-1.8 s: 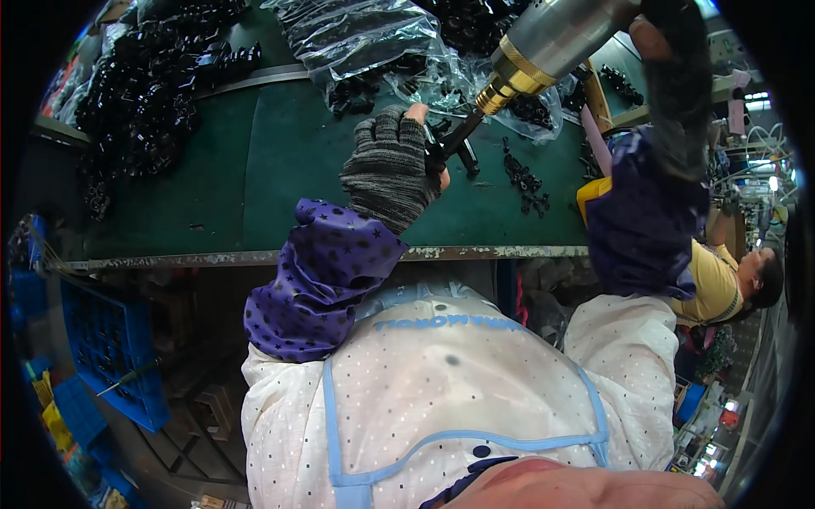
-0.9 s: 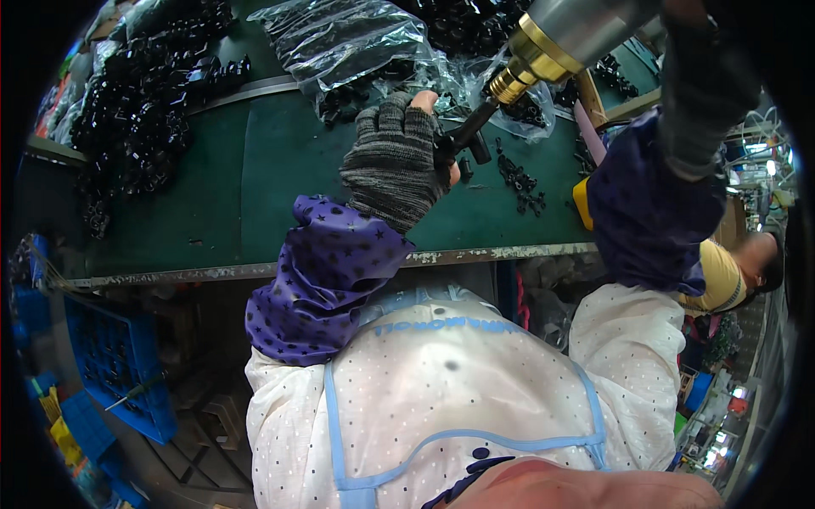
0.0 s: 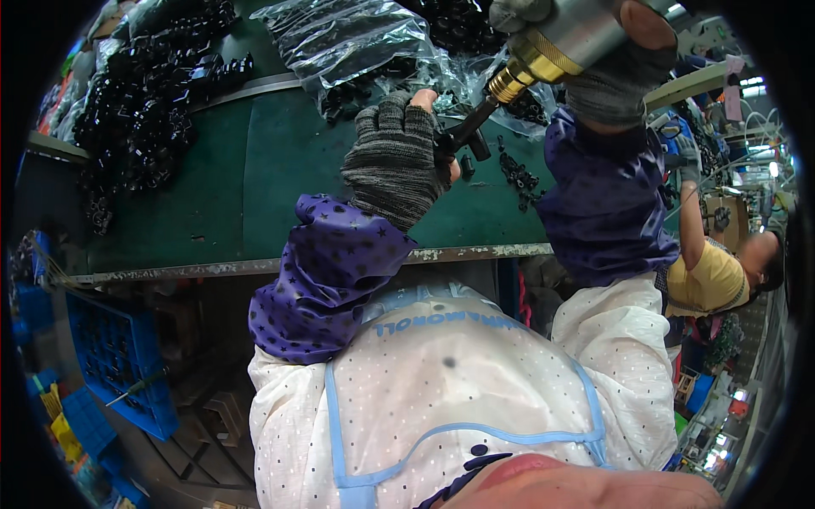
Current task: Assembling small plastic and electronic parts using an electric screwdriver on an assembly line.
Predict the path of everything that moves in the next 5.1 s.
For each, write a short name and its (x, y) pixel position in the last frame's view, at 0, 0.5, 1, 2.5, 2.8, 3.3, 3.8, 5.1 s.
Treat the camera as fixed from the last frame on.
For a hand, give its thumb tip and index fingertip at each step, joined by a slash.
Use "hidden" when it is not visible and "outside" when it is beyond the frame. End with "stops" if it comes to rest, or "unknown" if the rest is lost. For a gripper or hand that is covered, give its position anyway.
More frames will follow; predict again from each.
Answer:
silver electric screwdriver with brass collar: (570, 37) (564, 52) (565, 36) (564, 47) (560, 48) (566, 54) (565, 62) (609, 22)
black plastic assembly with protruding tube: (456, 143) (458, 145) (452, 141) (456, 153) (460, 155) (462, 161) (465, 167) (485, 149)
left hand: (442, 153)/(427, 90) (443, 160)/(430, 95) (438, 156)/(426, 91) (437, 159)/(425, 98) (440, 163)/(429, 100) (442, 172)/(432, 112) (455, 183)/(433, 114) (468, 162)/(450, 94)
right hand: outside (629, 46)/outside (621, 15)/outside (617, 18)/outside (635, 25)/outside (620, 29)/outside (616, 31)/outside unknown

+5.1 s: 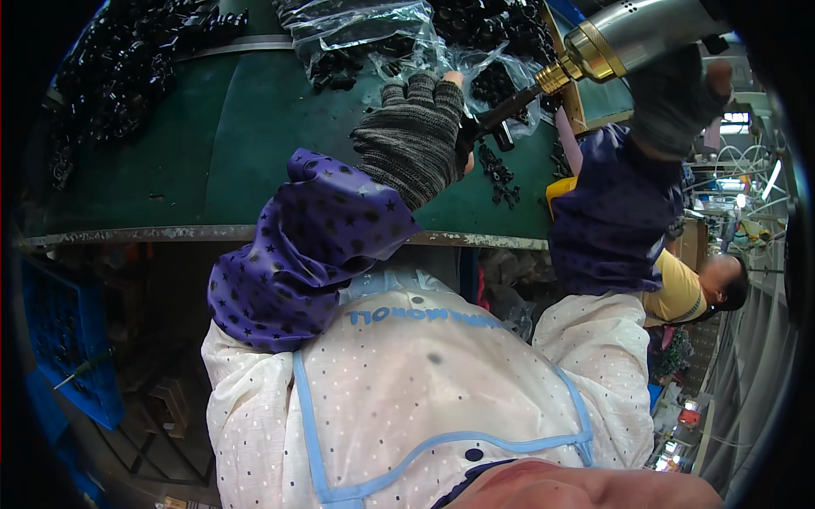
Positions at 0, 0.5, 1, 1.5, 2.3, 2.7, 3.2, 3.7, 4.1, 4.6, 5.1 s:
silver electric screwdriver with brass collar: (624, 38) (599, 62) (595, 64) (623, 62) (608, 63) (606, 63) (603, 60) (600, 61) (599, 61) (601, 27) (626, 25)
black plastic assembly with protruding tube: (478, 132) (465, 149) (461, 150) (476, 145) (471, 151) (470, 151) (467, 150) (465, 151) (465, 151) (489, 138) (483, 128)
left hand: (457, 144)/(453, 74) (443, 165)/(442, 96) (441, 166)/(442, 100) (455, 158)/(454, 90) (449, 165)/(450, 98) (447, 166)/(447, 98) (445, 165)/(446, 98) (444, 165)/(444, 99) (444, 171)/(441, 99) (473, 173)/(470, 102) (460, 146)/(451, 73)
right hand: (720, 73)/(687, 13) (654, 49)/outside (642, 57)/(599, 8) (715, 78)/outside (667, 49)/(618, 6) (670, 43)/(617, 2) (663, 50)/(613, 7) (660, 48)/(609, 7) (662, 44)/(608, 6) outside (709, 32)/(698, 17)

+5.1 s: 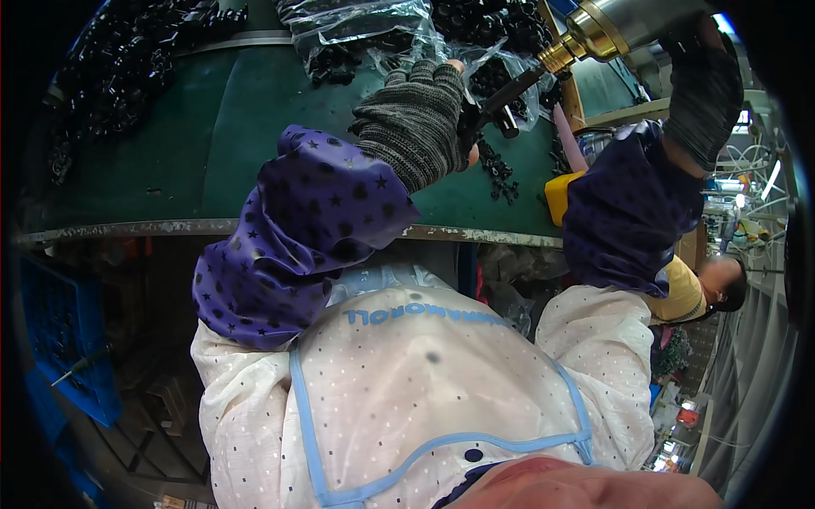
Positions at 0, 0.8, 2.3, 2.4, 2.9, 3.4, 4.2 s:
silver electric screwdriver with brass collar: (624, 18) (599, 60) (535, 38) (543, 39) (562, 44) (583, 61) (593, 57)
black plastic assembly with protruding tube: (481, 121) (453, 154) (409, 128) (411, 125) (421, 132) (443, 155) (460, 157)
left hand: (458, 140)/(449, 67) (441, 170)/(438, 98) (394, 146)/(380, 82) (395, 144)/(382, 77) (408, 153)/(398, 76) (427, 172)/(437, 97) (450, 181)/(461, 99)
right hand: (706, 24)/(695, 11) (633, 29)/outside (571, 7)/outside (584, 17)/outside (615, 35)/outside (631, 60)/outside (637, 55)/outside

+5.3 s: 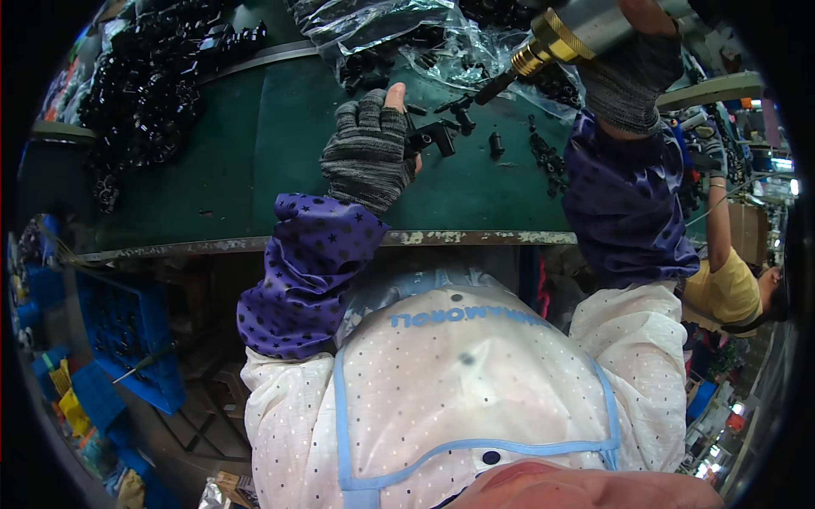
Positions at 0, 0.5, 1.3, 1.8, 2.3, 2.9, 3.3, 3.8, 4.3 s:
silver electric screwdriver with brass collar: (590, 23) (587, 8) outside stops
black plastic assembly with protruding tube: (424, 139) (383, 139) (197, 108) hidden hidden hidden hidden hidden hidden
black plastic housing assembly: hidden hidden hidden (241, 101) (280, 91) (330, 168) stops
black plastic housing assembly: hidden hidden hidden hidden hidden (182, 131) (202, 124) (221, 106) (221, 106)
black plastic housing assembly: hidden hidden hidden hidden hidden hidden (161, 112) (186, 102) (186, 102)
black plastic housing assembly: hidden hidden hidden hidden hidden hidden hidden (111, 149) (130, 140)
left hand: (411, 149)/(398, 80) (389, 154)/(354, 89) (207, 105)/(188, 94) (228, 133)/(217, 119) (283, 116)/(272, 90) (151, 114)/(129, 117) (181, 137)/(164, 124) (116, 149)/(102, 161) (135, 149)/(119, 160)
right hand: (648, 1)/outside outside (529, 119)/(521, 99) (493, 138)/(485, 118) (472, 143)/(468, 118) (383, 69)/(393, 47) (415, 80)/(410, 63) (429, 107)/(417, 83) (428, 64)/(435, 64)

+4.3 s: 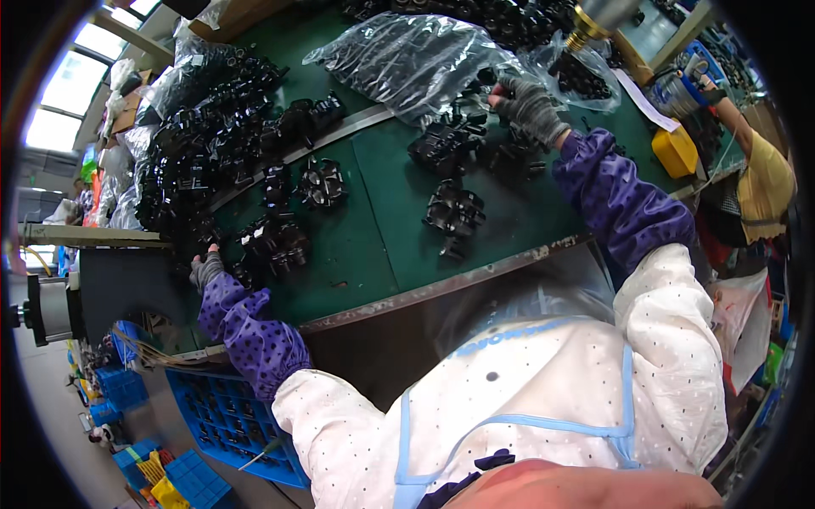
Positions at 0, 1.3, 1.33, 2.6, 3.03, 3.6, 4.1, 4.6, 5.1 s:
black plastic housing assembly: (204, 238) (481, 196) (481, 199) (465, 206) (478, 205) (502, 206) hidden hidden hidden
left hand: (213, 245)/(197, 259) (448, 170)/(458, 178) (450, 174)/(460, 182) (468, 231)/(454, 225) (486, 229)/(471, 224) (484, 212)/(475, 200) (453, 188)/(468, 175) (482, 216)/(486, 223) (476, 221)/(468, 215)
right hand: (489, 101)/(492, 99) (491, 165)/(484, 147) (492, 167)/(484, 151) (489, 215)/(483, 204) (495, 207)/(487, 182) (520, 201)/(519, 184) (486, 239)/(465, 217) (485, 225)/(468, 210) (482, 224)/(476, 214)

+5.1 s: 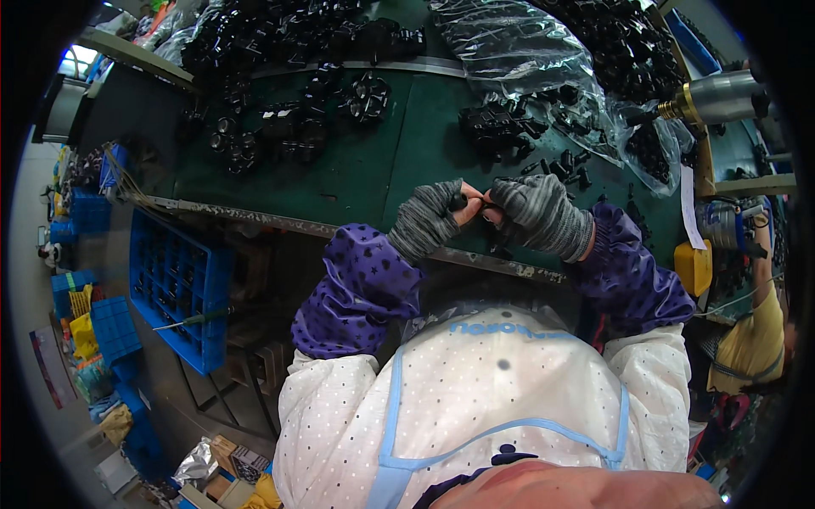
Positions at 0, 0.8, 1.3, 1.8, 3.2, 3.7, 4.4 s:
black plastic housing assembly: (365, 98) (375, 107) (388, 123) (462, 162) (458, 198) (462, 183) (462, 183)
left hand: (486, 207)/(482, 198) (365, 138)/(358, 123) (387, 140)/(383, 139) (464, 185)/(454, 177) (450, 166)/(465, 171) (467, 212)/(469, 208) (347, 71)/(340, 84)
right hand: (489, 213)/(490, 201) (505, 169)/(502, 158) (483, 164)/(482, 151) (485, 181)/(478, 160) (479, 197)/(485, 175) (477, 217)/(458, 191) (492, 156)/(496, 147)

